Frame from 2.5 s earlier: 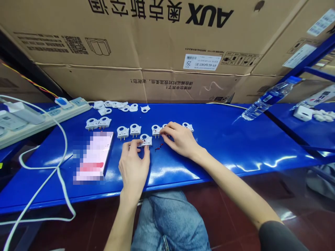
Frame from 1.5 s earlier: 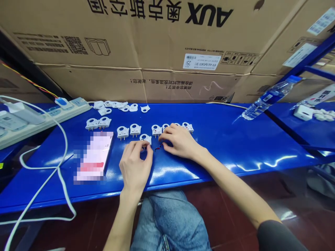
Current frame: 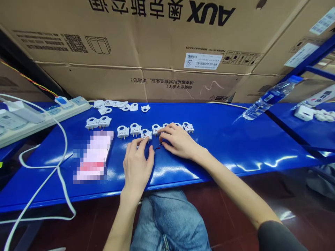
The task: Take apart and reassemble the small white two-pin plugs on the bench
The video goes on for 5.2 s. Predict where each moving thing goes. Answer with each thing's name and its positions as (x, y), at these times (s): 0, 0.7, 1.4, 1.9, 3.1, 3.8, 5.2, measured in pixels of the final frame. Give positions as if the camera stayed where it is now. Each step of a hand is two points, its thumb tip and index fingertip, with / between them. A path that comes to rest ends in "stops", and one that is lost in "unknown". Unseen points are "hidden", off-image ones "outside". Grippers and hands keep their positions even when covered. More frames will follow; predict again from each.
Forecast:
white two-pin plug: (136, 129) (136, 129) (135, 129) (135, 131) (138, 145) (149, 140) (157, 142)
left hand: (150, 145)/(150, 137) (153, 146)/(150, 133) (144, 144)/(141, 133) (141, 145)/(138, 135) (144, 148)/(136, 143) (152, 146)/(143, 141) (157, 148)/(156, 137)
right hand: (162, 142)/(160, 143) (162, 142)/(159, 142) (162, 141)/(159, 142) (162, 141)/(159, 141) (159, 142)/(158, 139) (161, 136)/(157, 135) (159, 140)/(157, 134)

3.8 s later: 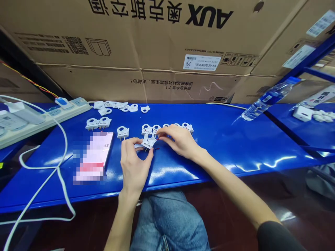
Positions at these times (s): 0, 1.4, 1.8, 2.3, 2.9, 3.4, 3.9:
white two-pin plug: (149, 141) (157, 142) (158, 142) (158, 142) (158, 143) (139, 139) (132, 130)
left hand: (151, 147)/(142, 141) (156, 149)/(156, 137) (157, 149)/(156, 140) (157, 148)/(156, 142) (159, 150)/(157, 148) (142, 144)/(137, 144) (136, 133)/(131, 133)
right hand: (161, 137)/(157, 135) (159, 140)/(156, 134) (160, 138)/(157, 134) (160, 138)/(157, 138) (162, 138)/(155, 136) (160, 143)/(157, 142) (160, 150)/(157, 149)

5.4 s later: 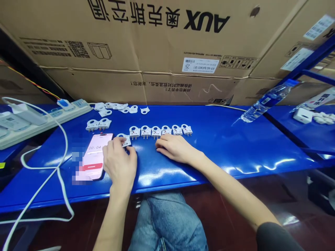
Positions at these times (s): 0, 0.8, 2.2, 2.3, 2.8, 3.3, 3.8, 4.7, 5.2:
white two-pin plug: (124, 140) (141, 141) (156, 147) (155, 147) (156, 147) (156, 147) (152, 148) (124, 144) (123, 138)
left hand: (128, 145)/(127, 139) (140, 149)/(135, 145) (154, 151)/(151, 144) (154, 152)/(151, 144) (154, 151)/(152, 145) (153, 152)/(153, 146) (156, 153)/(154, 153) (127, 149)/(128, 148) (129, 144)/(127, 142)
right hand: (158, 149)/(158, 148) (158, 143)/(156, 144) (158, 143)/(157, 145) (158, 143)/(157, 145) (158, 145)/(158, 143) (161, 142)/(158, 142) stops

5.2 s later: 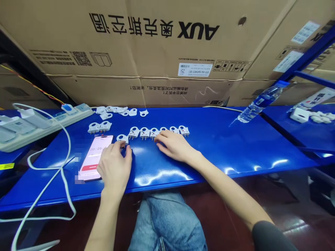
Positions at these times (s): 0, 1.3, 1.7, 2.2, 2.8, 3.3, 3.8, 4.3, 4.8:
left hand: (128, 145)/(126, 144) (130, 142)/(125, 135) (142, 156)/(139, 145) (151, 163)/(144, 146) (144, 156)/(137, 141) (110, 161)/(121, 143) (152, 163)/(146, 144) (151, 166)/(147, 149) (151, 166)/(148, 149)
right hand: (158, 144)/(155, 143) (155, 146)/(152, 144) (164, 158)/(164, 152) (160, 161)/(161, 145) (199, 161)/(190, 140) (195, 154)/(176, 139) (164, 159)/(167, 142) (163, 160)/(164, 144) (176, 156)/(174, 142)

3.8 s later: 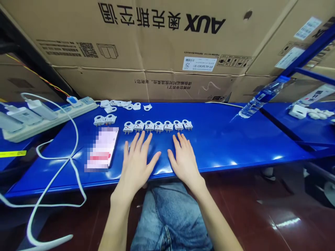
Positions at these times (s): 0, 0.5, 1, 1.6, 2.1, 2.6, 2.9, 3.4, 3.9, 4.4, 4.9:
short red wire piece: hidden hidden hidden hidden hidden hidden hidden (187, 122) (174, 137) (173, 141) (173, 141)
right hand: (169, 149)/(172, 134) (168, 150)/(169, 136) (181, 147)/(178, 134) (190, 139)/(188, 125) (188, 122)/(185, 122) (187, 121)/(186, 122) (188, 121)/(186, 121) (189, 121)/(187, 122) (177, 131)/(175, 133) (177, 123)/(175, 124) (175, 123)/(174, 125)

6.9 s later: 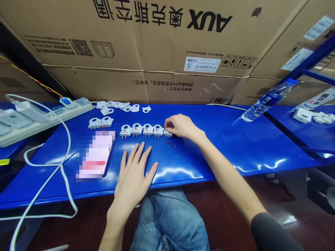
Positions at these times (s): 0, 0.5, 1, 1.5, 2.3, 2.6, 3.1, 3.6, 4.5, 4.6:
right hand: (169, 127)/(166, 129) (168, 128)/(166, 129) (168, 127)/(167, 128) (169, 127)/(166, 129) (171, 136)/(170, 139) (164, 128)/(161, 129) (157, 127)/(154, 129) (171, 142)/(167, 143) (148, 127)/(145, 128) (149, 126)/(146, 127)

